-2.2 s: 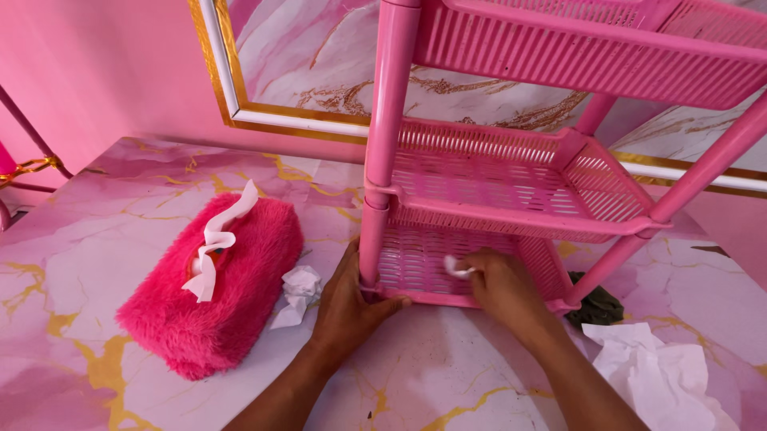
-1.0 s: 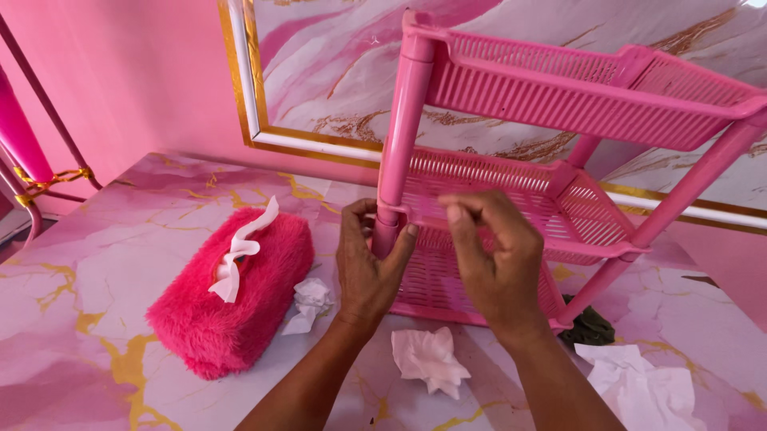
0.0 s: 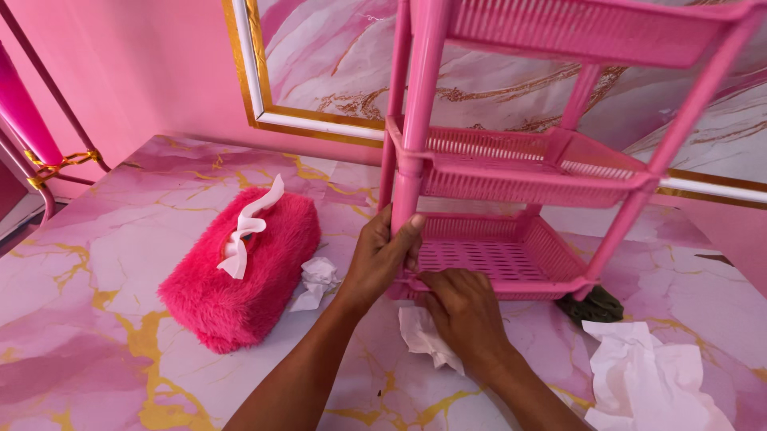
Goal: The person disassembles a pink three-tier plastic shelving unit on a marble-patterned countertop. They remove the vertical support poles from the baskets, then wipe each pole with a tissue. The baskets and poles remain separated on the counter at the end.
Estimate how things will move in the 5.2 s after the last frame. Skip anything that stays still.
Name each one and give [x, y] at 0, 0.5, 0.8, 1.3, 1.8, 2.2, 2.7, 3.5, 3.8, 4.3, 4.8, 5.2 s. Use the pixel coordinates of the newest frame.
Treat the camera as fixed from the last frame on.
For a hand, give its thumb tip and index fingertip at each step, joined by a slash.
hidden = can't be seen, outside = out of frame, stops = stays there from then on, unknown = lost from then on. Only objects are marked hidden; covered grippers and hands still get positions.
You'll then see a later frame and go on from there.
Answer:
pink plastic tiered rack: [527, 150] [527, 147] [525, 155] [515, 148] [547, 159] [530, 162] [498, 156] [507, 143] [504, 136] [501, 162] [491, 145] [471, 141]
pink slotted basket: [485, 257] [538, 278] [557, 291] [516, 317] [498, 294] [477, 281] [448, 262] [423, 251] [425, 256] [453, 276] [458, 252] [455, 254]
pink plastic pole: [387, 180] [401, 195] [397, 208] [398, 206] [400, 205] [401, 203] [393, 188] [415, 171] [414, 172] [389, 203] [359, 182] [360, 203]
pink plastic pole: [404, 215] [462, 217] [459, 223] [419, 182] [449, 210] [417, 222] [366, 208] [385, 166] [376, 170] [366, 220] [398, 245] [512, 298]
pink plastic pole: [615, 237] [658, 204] [663, 205] [642, 212] [659, 234] [626, 258] [578, 271] [552, 246] [568, 233] [589, 274] [577, 220] [561, 194]
pink plastic pole: [531, 213] [556, 212] [559, 222] [543, 228] [564, 227] [573, 239] hidden hidden hidden hidden hidden hidden
left hand: [418, 219]/[417, 231] [463, 199]/[462, 212] [456, 175]/[460, 206] [431, 150]/[425, 184] [433, 182]/[420, 206] [380, 183]/[387, 205] [315, 220]/[311, 215] [521, 334]/[498, 309] [518, 343]/[503, 320] [394, 275]/[380, 262] [388, 276]/[370, 255] [386, 272]/[368, 254]
right hand: [425, 297]/[422, 275] [432, 323]/[469, 293] [437, 329]/[472, 304] [431, 365]/[467, 355] [589, 281]/[618, 273] [612, 277]/[600, 293] [556, 286]/[551, 290] [527, 236]/[534, 255] [543, 222]/[553, 243] [560, 275]/[566, 285] [564, 239]/[589, 221] [521, 256]/[513, 255]

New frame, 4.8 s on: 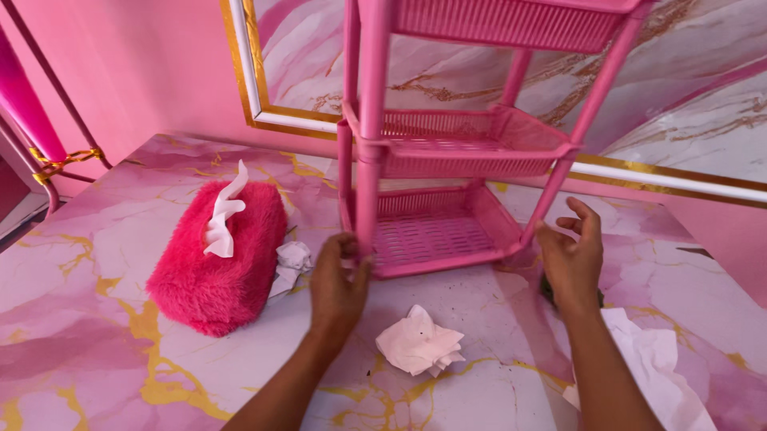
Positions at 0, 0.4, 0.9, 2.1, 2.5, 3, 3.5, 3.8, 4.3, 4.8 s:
pink plastic tiered rack: [467, 132] [448, 127] [466, 134] [449, 135] [452, 122] [447, 110] [445, 109] [448, 116] [453, 119] [457, 123]
pink slotted basket: [437, 233] [434, 234] [448, 250] [446, 262] [421, 247] [393, 240] [389, 236] [395, 238] [448, 244] [433, 245]
pink plastic pole: [345, 168] [347, 188] [384, 212] [346, 231] [440, 284] [388, 269] [391, 266] [398, 261] [366, 222] [367, 264]
pink plastic pole: [366, 210] [465, 255] [465, 255] [465, 255] [466, 250] [415, 239] [420, 240] [422, 240] [424, 263] [439, 260]
pink plastic pole: [546, 201] [532, 177] hidden hidden hidden [515, 192] [507, 185] [515, 183] [522, 189] [525, 189]
left hand: [371, 257]/[355, 236] [371, 254]/[354, 237] [386, 254]/[373, 237] [356, 252]/[356, 243] [444, 284]/[441, 272] [428, 255]/[435, 263] [427, 253]/[432, 268] [432, 258]/[435, 274] [395, 245]/[391, 277] [364, 296]/[342, 293]
right hand: [540, 223]/[564, 207] [495, 236]/[488, 235] [363, 231]/[373, 213] [365, 254]/[371, 222] [473, 202]/[485, 188] [420, 182]/[439, 189] [417, 177]/[434, 186] [425, 184]/[436, 186] [423, 272]/[422, 271] [434, 265]/[432, 262]

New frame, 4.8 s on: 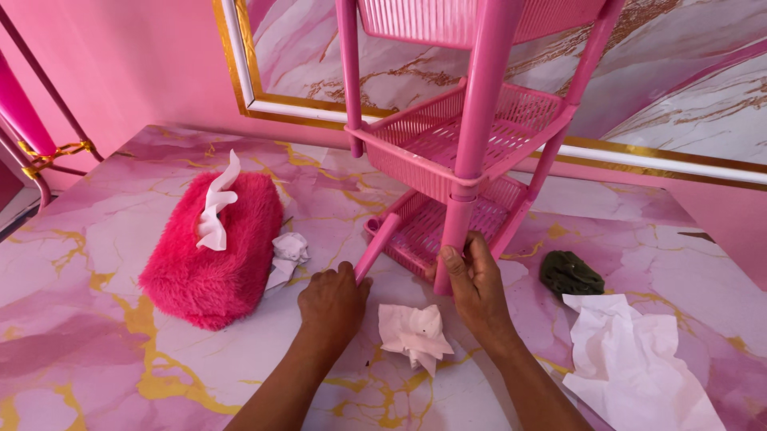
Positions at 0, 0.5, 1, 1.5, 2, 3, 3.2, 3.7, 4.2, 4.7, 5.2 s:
pink plastic tiered rack: [467, 96] [471, 88] [494, 73] [511, 74] [512, 67] [511, 86] [494, 90] [466, 95] [449, 74] stops
pink slotted basket: [443, 230] [477, 222] [492, 226] [501, 239] [527, 262] [499, 249] [468, 253] [448, 253] [406, 233] [406, 241] [408, 248]
pink plastic pole: [452, 245] [455, 246] [456, 244] [439, 214] [432, 217] [405, 252] stops
pink plastic pole: [545, 165] [550, 164] [571, 175] [618, 181] [634, 183] [593, 209] [589, 203] [553, 216] [522, 220] [525, 207] [527, 206]
pink plastic pole: hidden hidden hidden [525, 185] [549, 185] [531, 189] [530, 190] [518, 202] hidden hidden hidden
left hand: [372, 285]/[348, 283] [433, 228]/[397, 190] [497, 158]/[460, 158] [455, 90]/[447, 123] [422, 63]/[416, 103] [415, 101]/[405, 125] [396, 109]/[387, 130] [421, 119]/[386, 84] [583, 114]/[544, 119] [570, 94]/[536, 111] [568, 87]/[532, 105]
right hand: [446, 251]/[443, 248] [446, 252]/[441, 252] [437, 244]/[443, 249] [421, 221]/[416, 219] [403, 217]/[399, 238] [440, 226]/[441, 212] [559, 214]/[597, 193] [532, 228]/[551, 232] [495, 217]/[498, 222] [499, 213]/[500, 219] [499, 220]/[507, 222]

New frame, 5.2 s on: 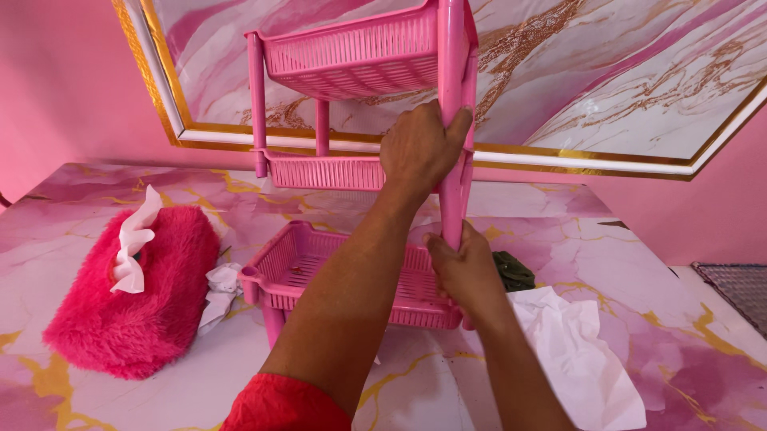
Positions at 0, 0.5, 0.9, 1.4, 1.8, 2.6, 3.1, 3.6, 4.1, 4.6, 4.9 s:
pink plastic tiered rack: [366, 108] [367, 111] [358, 112] [379, 119] [400, 124] [397, 123] [390, 131] [391, 129] [391, 128] [373, 122] [379, 133]
pink slotted basket: [348, 275] [357, 283] [371, 284] [359, 301] [365, 302] [336, 273] [340, 297] [325, 282] [327, 284] [333, 327] [348, 330]
pink plastic pole: [452, 221] [448, 234] [522, 244] [479, 304] hidden hidden hidden hidden hidden [446, 285] [446, 285]
pink plastic pole: hidden [465, 198] [454, 208] [465, 229] [483, 232] [468, 240] [475, 244] [471, 259] [462, 234] [475, 257] [485, 260]
left hand: [468, 111]/[443, 128] [459, 118]/[436, 134] [452, 131]/[432, 138] [446, 155]/[424, 166] [449, 181]/[425, 171] [512, 103]/[487, 130] [522, 98]/[494, 125] [498, 188]/[469, 180] [481, 181]/[456, 178] [467, 149]/[440, 155] [462, 191]/[436, 184]
right hand: [428, 238]/[436, 239] [425, 249]/[440, 253] [509, 246]/[507, 242] [484, 268]/[482, 254] [466, 237]/[465, 231] [446, 233]/[446, 235] [450, 239]/[448, 246] [442, 243]/[453, 233] [443, 234]/[444, 243] [451, 256]/[447, 268] [460, 256]/[466, 268]

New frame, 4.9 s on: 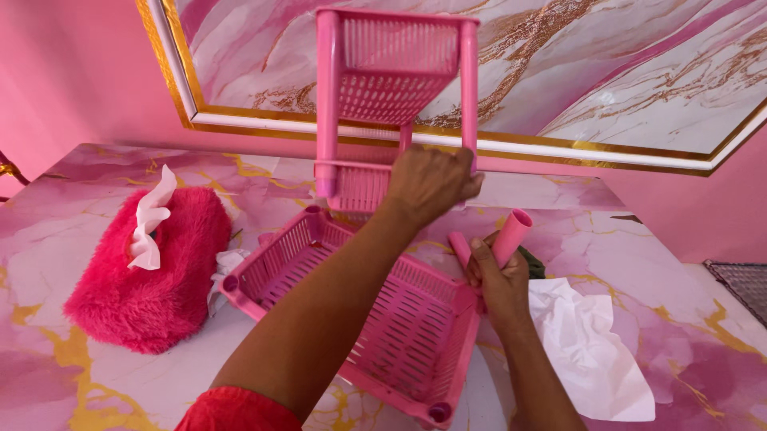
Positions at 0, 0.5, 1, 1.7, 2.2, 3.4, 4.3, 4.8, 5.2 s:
pink plastic tiered rack: [395, 114] [397, 159] [412, 160] [538, 157] [533, 156] [533, 156] [533, 156] [533, 156] [525, 160]
pink slotted basket: [360, 314] [351, 304] [351, 304] [366, 311] [358, 307] [339, 228] [333, 214] [321, 192] [309, 192]
pink plastic pole: [505, 245] [486, 246] [486, 246] [502, 248] [501, 240] [431, 204] [435, 252] [441, 269] [441, 269]
left hand: [480, 175]/[453, 168] [463, 235]/[453, 228] [467, 304]/[450, 283] [369, 274]/[359, 254] [425, 319]/[416, 297] [412, 271]/[405, 275] [382, 302]/[372, 267] [384, 234]/[372, 229] [455, 238]/[444, 206]
right hand: [476, 241]/[482, 255] [520, 211]/[505, 206] [471, 196]/[468, 196] [502, 204]/[515, 209] [501, 261]/[492, 224] [425, 204]/[428, 228] [442, 268]/[455, 242] [478, 205]/[494, 191] [477, 182]/[480, 181]

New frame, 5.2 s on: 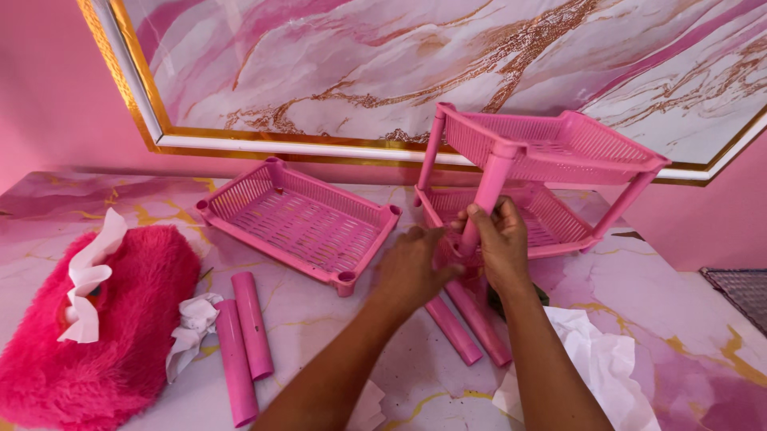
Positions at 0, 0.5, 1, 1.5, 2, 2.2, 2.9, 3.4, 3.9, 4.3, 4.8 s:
pink plastic tiered rack: [527, 182] [524, 199] [504, 197] [458, 208] [479, 212] [481, 210] [472, 203] [472, 210] [463, 209] [450, 215] [467, 224]
left hand: [454, 270]/[440, 234] [465, 288]/[450, 258] [428, 270]/[408, 231] [383, 245]/[373, 248] [405, 281]/[379, 246] [402, 273]/[383, 242] [403, 276]/[398, 260] [396, 269]/[383, 249] [395, 263]/[373, 239] [490, 272]/[481, 247] [450, 235]/[459, 247]
right hand: [475, 208]/[478, 206] [453, 202]/[456, 221] [472, 218]/[479, 244] [529, 238]/[535, 236] [372, 232]/[378, 243] [368, 213]/[379, 233] [363, 193]/[369, 211] [389, 243]/[394, 220] [562, 200]/[564, 190] [530, 221]/[534, 208] [446, 197]/[460, 187]

